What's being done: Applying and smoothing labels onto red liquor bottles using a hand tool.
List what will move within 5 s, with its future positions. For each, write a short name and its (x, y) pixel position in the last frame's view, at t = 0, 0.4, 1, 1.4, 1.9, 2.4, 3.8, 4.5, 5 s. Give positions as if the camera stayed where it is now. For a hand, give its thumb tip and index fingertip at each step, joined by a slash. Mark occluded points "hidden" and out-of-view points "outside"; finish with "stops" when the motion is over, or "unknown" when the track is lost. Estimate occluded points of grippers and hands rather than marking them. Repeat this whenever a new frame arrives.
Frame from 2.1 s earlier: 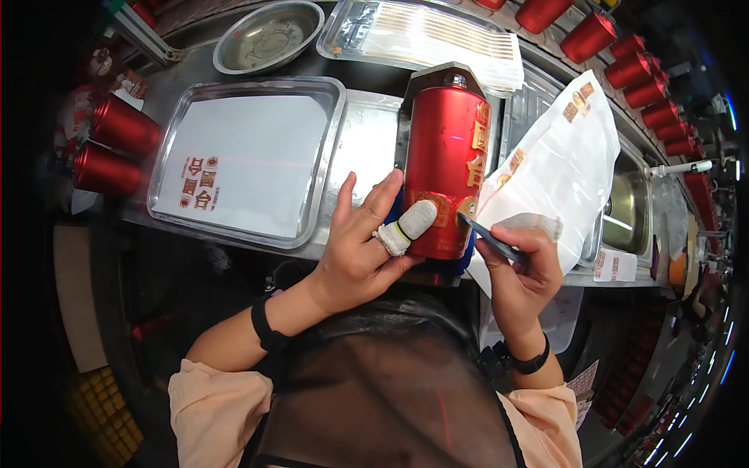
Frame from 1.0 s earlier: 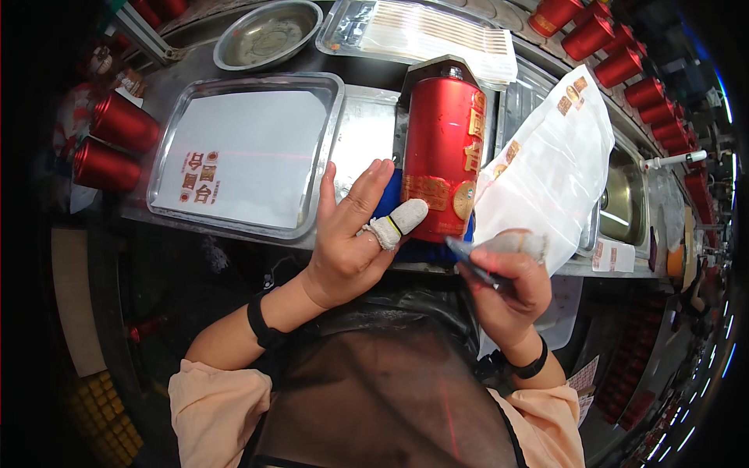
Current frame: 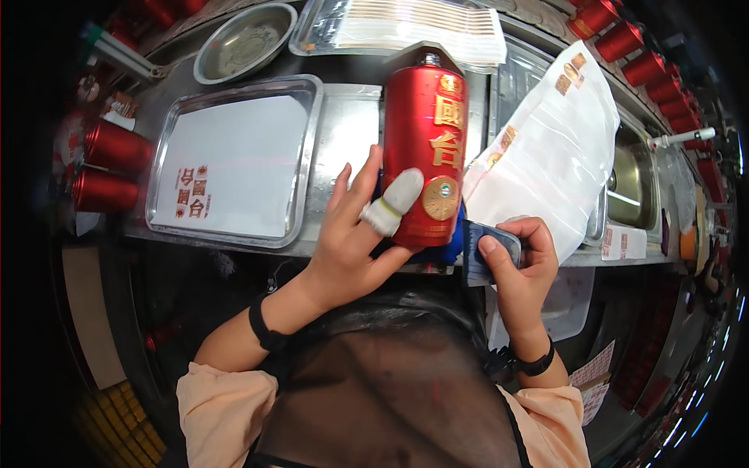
flat blue-grey scraper: (487, 252) (480, 251) (484, 216) (495, 234) (470, 260) (475, 259) (472, 260) (474, 259) (495, 259)
gold patterned label strip: (460, 193) (458, 194) (455, 197) (453, 198) (423, 199) (422, 201) (429, 205) (432, 204) (456, 204)
left hand: (410, 245)/(413, 180) (403, 265)/(413, 228) (420, 253)/(418, 180) (426, 235)/(412, 144) (401, 182)/(375, 126) unknown
right hand: (485, 239)/(501, 229) (477, 236)/(494, 228) (482, 194)/(494, 190) (504, 200)/(495, 203) (452, 203)/(463, 194) (445, 204)/(463, 194) (464, 207)/(463, 190) (461, 204)/(467, 188) (487, 200)/(491, 192)

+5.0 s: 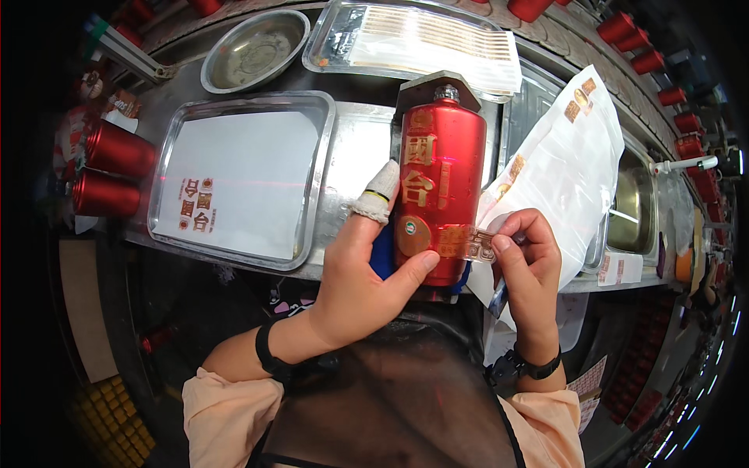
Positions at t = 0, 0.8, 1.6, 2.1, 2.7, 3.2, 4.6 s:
flat blue-grey scraper: (499, 295) (498, 295) (481, 296) (488, 292) (475, 300) (465, 293) (476, 294)
gold patterned label strip: (466, 242) (464, 241) (459, 239) (455, 241) (455, 239) (451, 238) (445, 241)
left hand: (426, 254)/(391, 176) (448, 241)/(399, 160) (458, 237)/(404, 156) (430, 223)/(398, 154) (439, 244)/(397, 161) (437, 250)/(397, 161) (435, 221)/(402, 156)
right hand: (496, 238)/(499, 231) (498, 231)/(497, 221) (475, 238)/(486, 219) (482, 237)/(484, 219) (457, 240)/(478, 214) (447, 232)/(480, 204) (459, 231)/(476, 205)

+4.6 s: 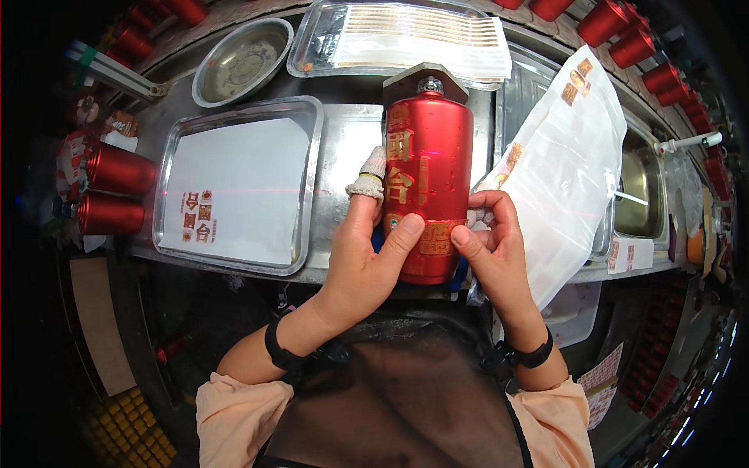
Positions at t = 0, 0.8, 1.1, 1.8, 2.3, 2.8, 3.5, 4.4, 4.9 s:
gold patterned label strip: (439, 238) (439, 234) (438, 234) (441, 236) (440, 234) (441, 236) (434, 235) (428, 241) (421, 238)
left hand: (424, 218)/(388, 154) (426, 237)/(385, 159) (435, 247)/(385, 159) (440, 225)/(392, 152) (445, 245)/(391, 155) (443, 226)/(392, 149) (433, 216)/(395, 148) (420, 225)/(386, 155) unknown
right hand: (453, 226)/(471, 198) (439, 237)/(470, 202) (441, 240)/(471, 201) (453, 222)/(468, 198) (454, 230)/(471, 196) (457, 216)/(470, 194) (465, 233)/(469, 202) (458, 229)/(462, 204) (450, 238)/(461, 201)

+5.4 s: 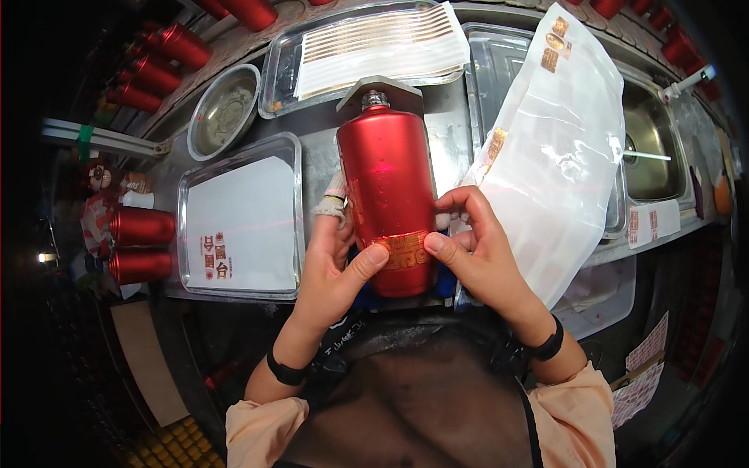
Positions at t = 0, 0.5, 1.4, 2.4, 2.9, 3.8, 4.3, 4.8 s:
flat blue-grey scraper: (466, 295) (467, 295) (459, 295) (470, 292) (467, 292) (490, 229) (478, 247) (475, 244)
gold patterned label strip: (401, 250) (401, 251) (398, 251) (401, 250) (401, 250) (416, 249) stops
right hand: (427, 235)/(437, 204) (421, 244)/(439, 203) (416, 240)/(440, 212) (427, 232)/(435, 207) (422, 232)/(435, 208) (497, 220)/(495, 194) (470, 234)/(484, 215) (466, 233)/(483, 214)

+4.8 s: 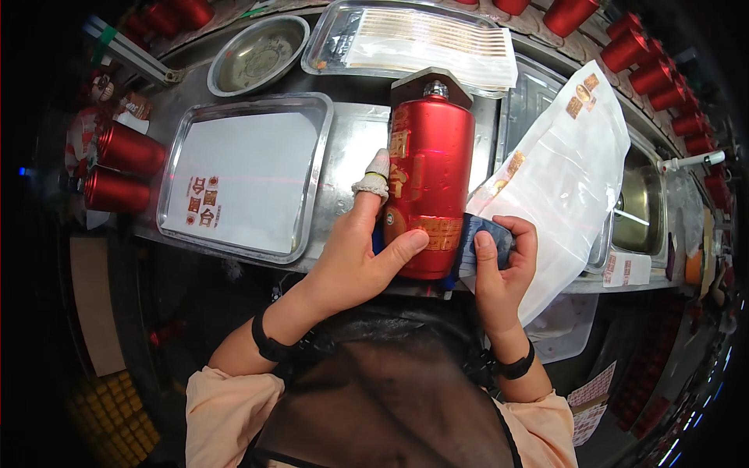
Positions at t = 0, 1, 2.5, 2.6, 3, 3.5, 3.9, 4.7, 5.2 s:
red liquor bottle with gold characters: (428, 184) (428, 183) (416, 181) (419, 180) (409, 181) (425, 179) stops
flat blue-grey scraper: (482, 246) (486, 256) (475, 247) (467, 252) (476, 289) hidden hidden hidden hidden
gold patterned label strip: (438, 233) (434, 229) (410, 226) (412, 226) (398, 230) (409, 228) (446, 226) stops
left hand: (424, 235)/(387, 152) (400, 288)/(397, 244) (399, 272)/(395, 200) (394, 268)/(392, 201) (384, 263)/(381, 201) (384, 263)/(389, 215) (399, 263)/(393, 200) (389, 258)/(393, 202) (389, 274)/(395, 243)
right hand: (478, 233)/(494, 221) (472, 260)/(489, 250) (461, 255)/(474, 248) (460, 260)/(473, 256) (477, 249)/(478, 241) (433, 267)/(438, 238) (447, 268)/(459, 236) (453, 280)/(457, 257) (443, 291)/(443, 272)

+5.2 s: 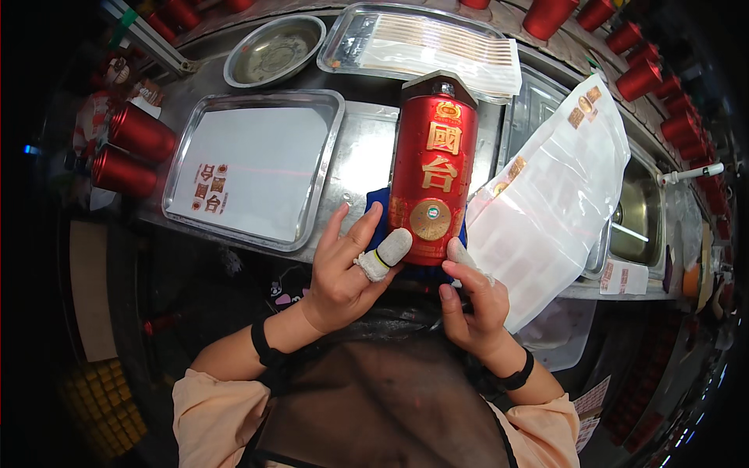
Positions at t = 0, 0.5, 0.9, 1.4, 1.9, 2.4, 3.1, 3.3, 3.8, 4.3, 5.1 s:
red liquor bottle with gold characters: (431, 175) (433, 176) (433, 176) (433, 176) (435, 173) (418, 164) (416, 161) (418, 163) (413, 164) (434, 175) (435, 174)
flat blue-grey scraper: hidden (481, 286) (463, 276) (463, 280) (460, 280) hidden hidden hidden hidden (457, 274) (456, 277)
gold patterned label strip: (452, 221) (451, 221) (446, 222) (440, 222) (441, 221) (416, 211) hidden hidden hidden (439, 219) (440, 216)
left hand: (393, 267)/(402, 235) (413, 274)/(391, 189) (427, 270)/(413, 176) (418, 266)/(397, 167) (437, 227)/(404, 141) (409, 218)/(383, 143) (403, 186)/(382, 141) (406, 186)/(384, 138) (405, 195)/(380, 143) (425, 207)/(397, 141) (433, 216)/(405, 147)
right hand: (445, 286)/(446, 265) (486, 233)/(485, 224) (449, 224)/(462, 213) (455, 223)/(464, 213) (451, 226)/(464, 213) (425, 222)/(442, 206) (427, 206)/(445, 198) (432, 202)/(448, 197) (421, 201)/(442, 202) (441, 222)/(464, 210) (444, 223)/(462, 211)

